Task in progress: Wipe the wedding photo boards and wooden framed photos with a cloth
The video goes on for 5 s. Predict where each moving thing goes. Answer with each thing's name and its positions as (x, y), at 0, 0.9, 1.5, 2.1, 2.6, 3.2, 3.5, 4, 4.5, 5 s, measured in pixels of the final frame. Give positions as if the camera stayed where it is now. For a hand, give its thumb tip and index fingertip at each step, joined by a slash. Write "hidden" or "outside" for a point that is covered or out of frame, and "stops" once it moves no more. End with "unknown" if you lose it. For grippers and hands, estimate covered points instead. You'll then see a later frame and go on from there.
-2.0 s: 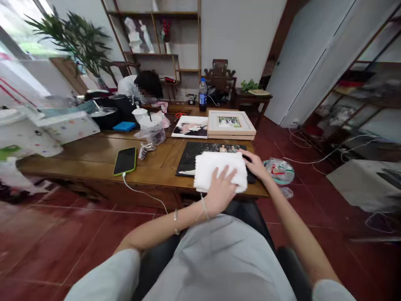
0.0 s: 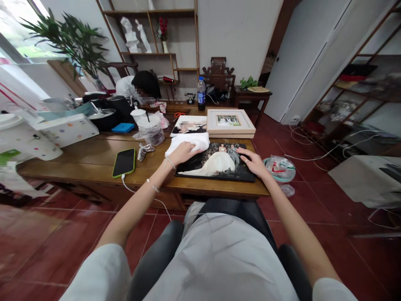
white folded cloth: (187, 145) (192, 146) (191, 164) (201, 155) (204, 155) (213, 160) (215, 145) (214, 172) (217, 151) (218, 160)
left hand: (202, 149)/(192, 156) (207, 154)/(198, 158) (209, 177)/(204, 176) (218, 161)/(210, 164) (218, 166)/(216, 167) (226, 177)/(226, 175) (230, 153)/(227, 153) (228, 192)/(228, 189) (233, 160)/(232, 159) (233, 175)/(233, 172)

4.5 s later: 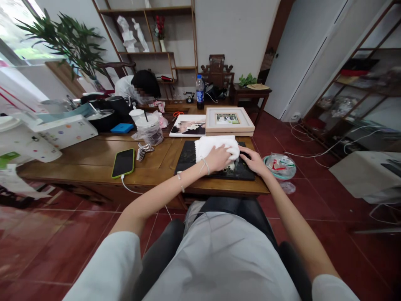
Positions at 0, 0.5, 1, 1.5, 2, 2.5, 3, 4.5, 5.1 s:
white folded cloth: (216, 150) (218, 159) (224, 157) (223, 150) (225, 175) (217, 144) (225, 182) (211, 149) (208, 172)
left hand: (233, 159)/(232, 158) (232, 174)/(233, 171) (239, 171)/(240, 167) (238, 159)/(238, 156) (239, 196)/(238, 193) (231, 153)/(231, 151) (238, 206)/(236, 203) (222, 160)/(224, 159) (218, 189)/(225, 186)
right hand: (240, 155)/(234, 149) (240, 155)/(234, 149) (243, 152)/(238, 144) (243, 152)/(239, 142) (242, 153)/(235, 148) stops

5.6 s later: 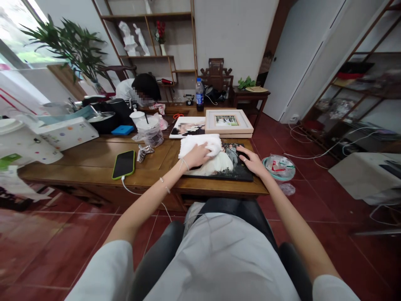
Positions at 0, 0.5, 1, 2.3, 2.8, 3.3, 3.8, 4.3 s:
white folded cloth: (200, 147) (196, 160) (201, 158) (192, 148) (183, 156) (199, 159) (195, 151) (209, 169)
left hand: (213, 156)/(210, 156) (207, 173)/(209, 174) (210, 171)/(210, 174) (204, 157)/(199, 160) (194, 166)/(192, 168) (208, 169)/(210, 171) (206, 162)/(209, 159) (216, 185)/(222, 184)

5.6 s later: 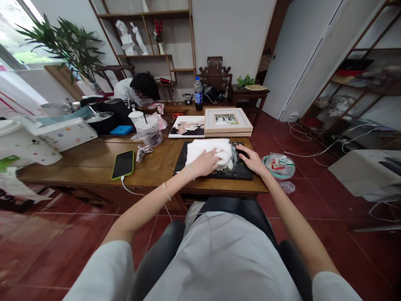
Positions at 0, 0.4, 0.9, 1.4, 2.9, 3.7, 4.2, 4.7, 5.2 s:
white folded cloth: (209, 153) (210, 148) (216, 173) (216, 143) (215, 176) (214, 143) (190, 145) (212, 152) (185, 151)
left hand: (219, 164)/(220, 164) (221, 158)/(224, 156) (227, 189)/(231, 187) (229, 151)/(230, 151) (227, 190)/(230, 190) (227, 149)/(224, 151) (205, 153)/(202, 154) (224, 163)/(225, 161) (198, 157)/(198, 159)

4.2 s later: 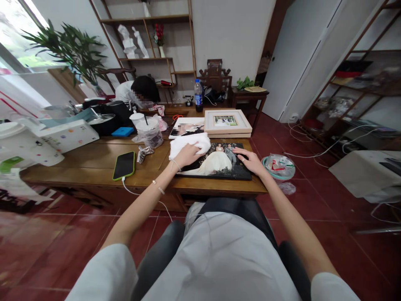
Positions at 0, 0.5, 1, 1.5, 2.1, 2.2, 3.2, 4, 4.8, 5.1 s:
white folded cloth: (190, 146) (212, 153) (185, 152) (216, 162) (181, 164) (188, 166) (186, 160) (219, 164) (221, 143) (216, 147)
left hand: (204, 153)/(202, 155) (223, 163)/(225, 162) (198, 158)/(197, 159) (227, 178)/(235, 174) (193, 175)/(197, 175) (200, 178)/(206, 175) (201, 168)/(201, 168) (232, 181)/(234, 179) (237, 147)/(233, 150) (229, 154)/(229, 153)

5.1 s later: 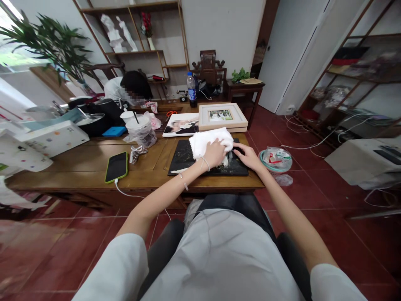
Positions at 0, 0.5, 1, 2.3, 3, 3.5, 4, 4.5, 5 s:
white folded cloth: (211, 144) (216, 160) (201, 145) (204, 168) (192, 140) (196, 173) (187, 142) (184, 162) (182, 161)
left hand: (225, 150)/(225, 149) (230, 174)/(233, 171) (213, 157)/(215, 156) (216, 186)/(216, 184) (206, 149)/(202, 151) (205, 190)/(210, 193) (202, 150)/(199, 151) (196, 174)/(200, 175) (195, 173)/(193, 176)

